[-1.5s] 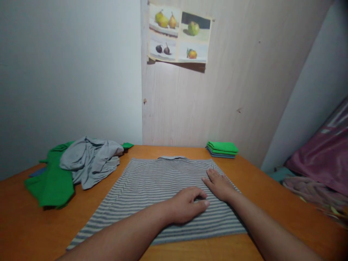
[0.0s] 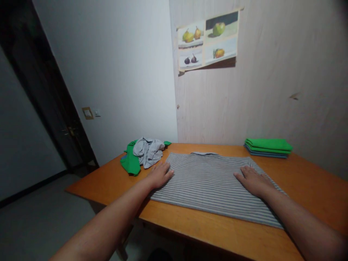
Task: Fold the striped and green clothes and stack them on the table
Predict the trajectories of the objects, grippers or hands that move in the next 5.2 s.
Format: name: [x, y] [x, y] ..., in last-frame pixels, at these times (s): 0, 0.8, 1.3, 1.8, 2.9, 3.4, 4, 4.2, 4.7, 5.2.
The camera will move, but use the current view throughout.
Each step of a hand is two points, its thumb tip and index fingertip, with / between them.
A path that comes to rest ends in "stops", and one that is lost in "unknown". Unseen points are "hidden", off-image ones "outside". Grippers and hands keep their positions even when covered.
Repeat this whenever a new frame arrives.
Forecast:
gray striped polo shirt: [209, 183] [209, 183] [209, 183] [204, 181] [208, 182] [206, 178] stops
left hand: [173, 173]/[170, 169] [169, 173]/[166, 168] [171, 179]/[170, 171] [168, 180]/[168, 175] [156, 185]/[156, 187] [159, 181]/[156, 182] [159, 171]/[156, 169] [161, 169]/[162, 168] [180, 189]/[180, 178] [204, 192]/[206, 182]

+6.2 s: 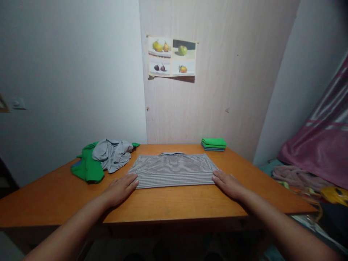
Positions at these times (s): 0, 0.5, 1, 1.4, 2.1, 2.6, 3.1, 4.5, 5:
gray striped polo shirt: [174, 170] [175, 170] [175, 172] [176, 170] [174, 170] [174, 170] [175, 172] [176, 170] [176, 177]
left hand: [137, 183]/[137, 176] [132, 181]/[132, 180] [130, 174]/[129, 176] [133, 172]/[133, 169] [153, 185]/[151, 175] [135, 184]/[134, 173] [124, 177]/[127, 177] [130, 184]/[131, 184] [118, 192]/[116, 194]
right hand: [213, 178]/[213, 173] [216, 176]/[215, 175] [218, 170]/[220, 173] [218, 169]/[217, 166] [188, 186]/[189, 174] [215, 177]/[217, 169] [215, 181]/[214, 175] [220, 179]/[216, 176] [231, 183]/[232, 189]

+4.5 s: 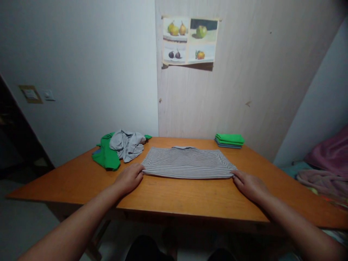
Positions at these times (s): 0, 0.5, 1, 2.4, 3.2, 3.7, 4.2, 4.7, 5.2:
gray striped polo shirt: [188, 164] [188, 172] [187, 170] [188, 170] [188, 165] stops
left hand: [143, 174]/[145, 174] [133, 181]/[131, 183] [144, 161]/[142, 160] unknown
right hand: [235, 177]/[231, 174] [250, 183]/[251, 190] [233, 161]/[236, 166] [228, 154]/[229, 154] [212, 164]/[214, 159] stops

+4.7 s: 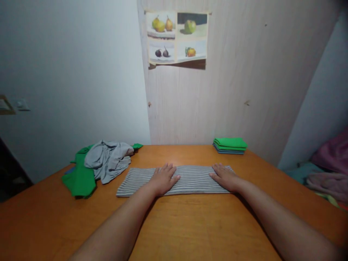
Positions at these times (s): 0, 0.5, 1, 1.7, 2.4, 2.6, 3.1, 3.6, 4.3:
right hand: [209, 174]/[212, 167] [210, 174]/[213, 167] [192, 168]/[195, 161] [189, 175]/[196, 165] [214, 171]/[222, 165] [216, 170]/[223, 165] [217, 171]/[225, 166] [181, 170]/[184, 168] [177, 179]/[183, 169]

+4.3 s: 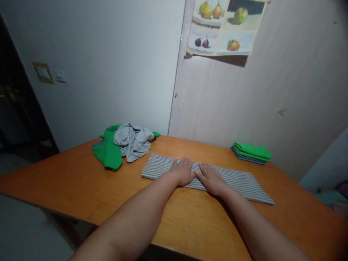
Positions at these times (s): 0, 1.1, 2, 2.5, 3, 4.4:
gray striped polo shirt: [198, 177] [198, 177] [198, 177] [198, 177] [203, 177] [212, 178]
left hand: [197, 172]/[192, 163] [188, 172]/[178, 161] [172, 167]/[164, 159] unknown

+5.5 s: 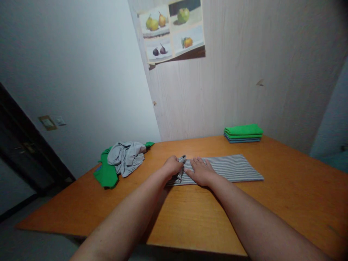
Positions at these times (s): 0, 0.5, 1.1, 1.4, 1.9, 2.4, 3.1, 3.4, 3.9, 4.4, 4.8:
gray striped polo shirt: [215, 170] [215, 170] [215, 170] [215, 169] [212, 171] [208, 172] [208, 172] [208, 172] [213, 172] [215, 171] [216, 171]
left hand: [183, 166]/[181, 166] [184, 158]/[183, 166] [181, 162]/[185, 161] [185, 165]/[189, 164] [183, 160]/[186, 157] [163, 153]/[166, 155] [167, 158]/[170, 162] [169, 158]/[171, 163] [172, 160]/[175, 158] [174, 161]/[179, 158] [178, 163]/[183, 162]
right hand: [185, 170]/[191, 160] [188, 170]/[191, 160] [188, 172]/[191, 161] [187, 176]/[191, 160] [194, 167]/[191, 159] [186, 177]/[184, 168] [176, 185]/[171, 180] [172, 181]/[170, 181] [183, 164]/[182, 164] [186, 168]/[191, 173] [189, 168]/[191, 171]

